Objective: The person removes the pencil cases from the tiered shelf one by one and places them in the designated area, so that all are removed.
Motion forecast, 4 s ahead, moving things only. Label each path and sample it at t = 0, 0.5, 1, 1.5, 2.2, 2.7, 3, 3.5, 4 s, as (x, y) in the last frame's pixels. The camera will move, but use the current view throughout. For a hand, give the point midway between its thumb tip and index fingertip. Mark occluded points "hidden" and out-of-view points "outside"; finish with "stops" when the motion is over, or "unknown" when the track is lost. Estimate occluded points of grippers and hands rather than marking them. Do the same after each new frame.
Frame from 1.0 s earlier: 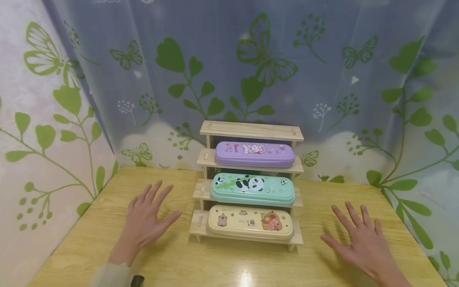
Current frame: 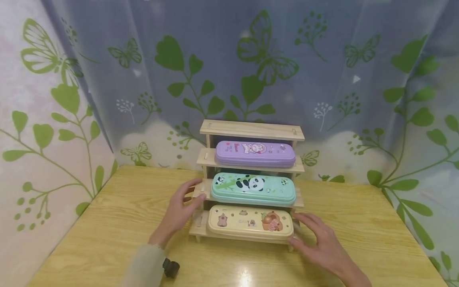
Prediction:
cream yellow pencil case: (250, 222) (250, 222) (251, 222) (253, 224) (272, 229) (287, 227) (295, 230) (320, 229) (345, 226)
right hand: (287, 222) (283, 222) (282, 223) (282, 225) (302, 227) (317, 229) (327, 231) (351, 232) (376, 234)

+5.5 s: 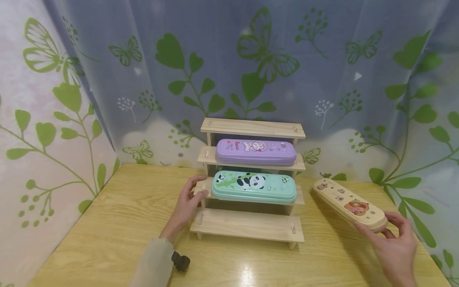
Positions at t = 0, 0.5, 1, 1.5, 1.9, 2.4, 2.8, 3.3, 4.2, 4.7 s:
cream yellow pencil case: (349, 204) (339, 204) (328, 209) (325, 210) stops
mint green panda pencil case: (254, 186) (254, 186) (254, 186) (254, 186) (254, 186) (254, 186) (254, 186) (254, 186) (255, 189) (259, 198)
right hand: (364, 215) (352, 216) (337, 230) (335, 230) (340, 223) (330, 210) (313, 200) (295, 190) (284, 190) (286, 200)

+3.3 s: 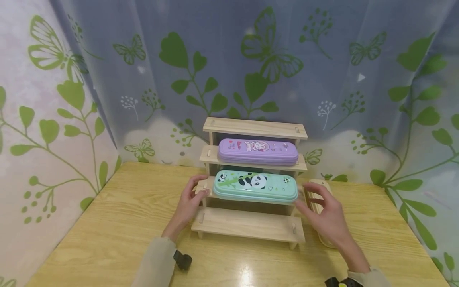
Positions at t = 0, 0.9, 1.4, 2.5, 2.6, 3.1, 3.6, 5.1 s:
mint green panda pencil case: (255, 186) (257, 189) (261, 198) (309, 201) (316, 201) (349, 197) (365, 197) (356, 212)
right hand: (296, 191) (285, 190) (288, 200) (336, 212) (344, 212) (375, 214) (383, 213) (370, 221)

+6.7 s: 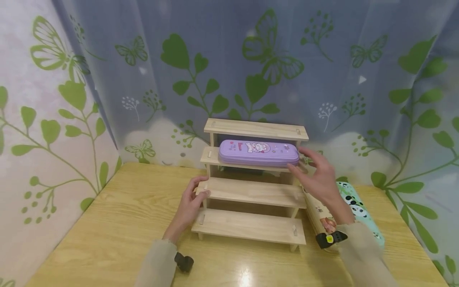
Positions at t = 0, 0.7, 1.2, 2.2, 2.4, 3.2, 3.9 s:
purple pencil case: (259, 152) (258, 157) (260, 163) (317, 179) (333, 182) (384, 197) (393, 217)
right hand: (291, 158) (285, 166) (283, 172) (338, 196) (354, 201) (395, 213) (403, 232)

